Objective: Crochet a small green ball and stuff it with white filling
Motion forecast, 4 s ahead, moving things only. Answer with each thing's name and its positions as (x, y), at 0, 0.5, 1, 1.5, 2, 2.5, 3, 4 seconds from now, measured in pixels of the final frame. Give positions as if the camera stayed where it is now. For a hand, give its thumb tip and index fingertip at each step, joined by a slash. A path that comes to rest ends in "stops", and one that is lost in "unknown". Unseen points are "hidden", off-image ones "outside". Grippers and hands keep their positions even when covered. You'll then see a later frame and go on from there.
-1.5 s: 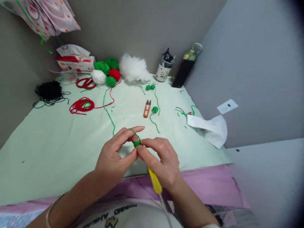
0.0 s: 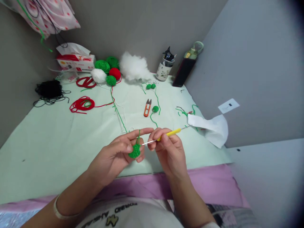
yellow-handled crochet hook: (170, 134) (170, 140) (173, 133) (166, 174) (173, 143) (174, 142) (172, 132) (179, 139)
small green crocheted ball in progress: (135, 151) (144, 147) (143, 146) (140, 143) (142, 145) (143, 145) (142, 147) (139, 146)
left hand: (135, 147)/(151, 131) (148, 146)/(147, 124) (143, 144)/(144, 126) (144, 141)/(141, 123) (145, 141)/(144, 126) (144, 139)/(146, 129) (144, 146)/(146, 131) (140, 138)/(144, 128)
right hand: (161, 133)/(155, 140) (156, 140)/(148, 140) (164, 131)/(156, 137) (147, 152)/(138, 150) (154, 140)/(146, 138) (159, 139)/(151, 139) (163, 132)/(155, 137) (165, 137)/(158, 140)

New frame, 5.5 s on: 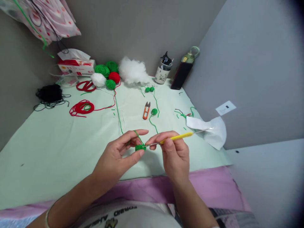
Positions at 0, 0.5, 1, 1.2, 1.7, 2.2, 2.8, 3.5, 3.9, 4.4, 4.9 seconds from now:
yellow-handled crochet hook: (177, 137) (173, 173) (180, 145) (171, 146) (165, 174) (171, 147) (177, 143) (176, 158) (173, 140) (169, 134) (165, 165)
left hand: (145, 148)/(147, 134) (140, 148)/(144, 131) (141, 143)/(144, 131) (146, 147)/(149, 133) (145, 142)/(147, 133) (146, 148)/(148, 135) (142, 146)/(144, 134) (141, 142)/(145, 131) (146, 145)/(146, 128) (141, 146)/(147, 134) (144, 141)/(142, 126)
right hand: (166, 138)/(157, 142) (150, 155)/(142, 152) (166, 143)/(158, 144) (157, 144)/(150, 144) (149, 153)/(142, 148) (155, 143)/(149, 143) (162, 143)/(153, 144) (155, 150)/(149, 145) (159, 139)/(152, 141) (163, 133)/(155, 138) (147, 147)/(139, 143)

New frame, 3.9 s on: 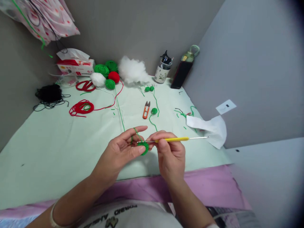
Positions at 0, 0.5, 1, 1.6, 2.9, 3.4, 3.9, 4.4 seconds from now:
yellow-handled crochet hook: (173, 139) (169, 133) (165, 164) (181, 141) (179, 151) (173, 177) (171, 161) (154, 178)
small green crocheted ball in progress: (143, 148) (138, 149) (142, 149) (136, 143) (139, 150) (136, 146) (136, 142) (137, 143)
left hand: (146, 145)/(146, 128) (141, 145)/(147, 133) (144, 140)/(142, 126) (142, 137)/(145, 130) (142, 149)/(145, 132) (139, 144)/(139, 125) (140, 141)/(138, 124) (142, 143)/(140, 126)
right hand: (159, 139)/(152, 140) (163, 132)/(155, 137) (148, 146)/(139, 142) (161, 139)/(154, 137) (159, 149)/(149, 151) (147, 159)/(141, 157) (149, 152)/(140, 150) (144, 151)/(136, 148)

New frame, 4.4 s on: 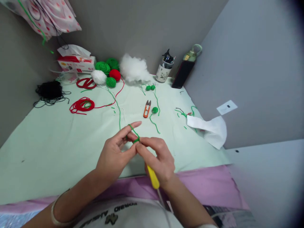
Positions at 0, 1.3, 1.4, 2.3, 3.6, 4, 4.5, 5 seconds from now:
yellow-handled crochet hook: (152, 176) (171, 147) (152, 171) (170, 134) (169, 141) (168, 136) (174, 133) (179, 153)
small green crocheted ball in progress: (136, 141) (140, 146) (139, 147) (135, 149) (142, 147) (142, 151) (139, 147) (137, 146)
left hand: (141, 141)/(140, 124) (145, 141)/(144, 125) (144, 138)/(144, 125) (141, 142)/(151, 132) (146, 144)/(149, 132) (146, 150)/(149, 132) (144, 148)/(147, 132) (139, 146)/(144, 130)
right hand: (143, 149)/(135, 146) (148, 143)/(143, 140) (143, 148)/(135, 142) (161, 133)/(156, 138) (155, 139)/(149, 141) (158, 135)/(152, 139) (164, 134)/(157, 139) (155, 150)/(147, 149)

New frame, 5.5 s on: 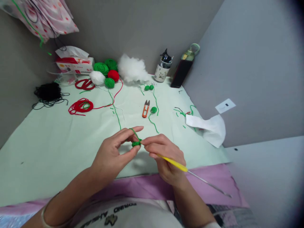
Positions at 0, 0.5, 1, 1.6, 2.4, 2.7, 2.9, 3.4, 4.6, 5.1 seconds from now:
yellow-handled crochet hook: (174, 163) (178, 154) (161, 160) (172, 144) (172, 129) (172, 137) (174, 141) (190, 107) (162, 113) (162, 113)
small green crocheted ball in progress: (136, 144) (134, 142) (139, 146) (142, 142) (138, 145) (143, 144) (143, 146) (147, 160) (142, 94) (147, 84)
left hand: (138, 145)/(143, 132) (138, 139)/(142, 130) (143, 140)/(141, 125) (143, 138)/(144, 129) (140, 142)/(145, 133) (145, 142)/(143, 135) (146, 147)/(134, 144) (149, 172)/(151, 162) (141, 70)/(137, 78) (135, 75)/(136, 76)
right hand: (151, 153)/(143, 151) (158, 147)/(151, 143) (143, 145)/(136, 140) (152, 139)/(147, 139) (162, 129)/(156, 134) (154, 137)/(149, 138) (156, 134)/(150, 134) (181, 100)/(174, 103) (142, 79)/(141, 82) (147, 75)/(145, 76)

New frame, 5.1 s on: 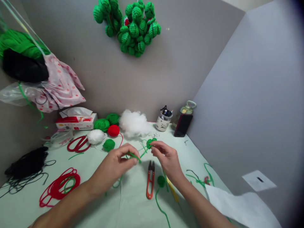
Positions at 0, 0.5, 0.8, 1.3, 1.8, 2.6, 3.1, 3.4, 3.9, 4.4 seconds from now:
small green crocheted ball in progress: (150, 144) (149, 149) (144, 159) (144, 159) (142, 163) (143, 203) stops
pile of white fiber filling: (134, 124) (134, 124) (134, 124) (134, 124) (134, 124) (134, 124) (130, 122) (137, 126) (128, 122) (128, 122)
left hand: (138, 159)/(139, 161) (144, 207)/(156, 194) (140, 157)/(140, 147) (140, 159)/(139, 155) (135, 163)/(135, 164) (134, 147)/(139, 143) (141, 124)/(141, 119) (142, 124)/(142, 118) (125, 118)/(125, 117) (129, 118)/(128, 111)
right hand: (151, 148)/(149, 147) (146, 149)/(150, 147) (140, 161)/(143, 157) (144, 157)/(147, 164) (140, 166)/(141, 176) (141, 123)/(143, 120) (139, 121)/(139, 121) (147, 118)/(146, 116) (128, 127)/(129, 114) (132, 128)/(131, 118)

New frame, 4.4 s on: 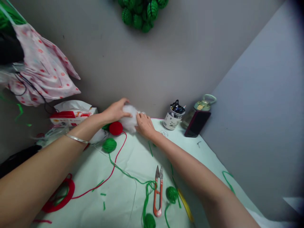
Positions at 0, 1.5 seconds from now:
pile of white fiber filling: (131, 118) (132, 138)
left hand: (133, 114)/(131, 105) (130, 157)/(143, 163)
right hand: (137, 126)/(135, 114) (154, 184)/(140, 164)

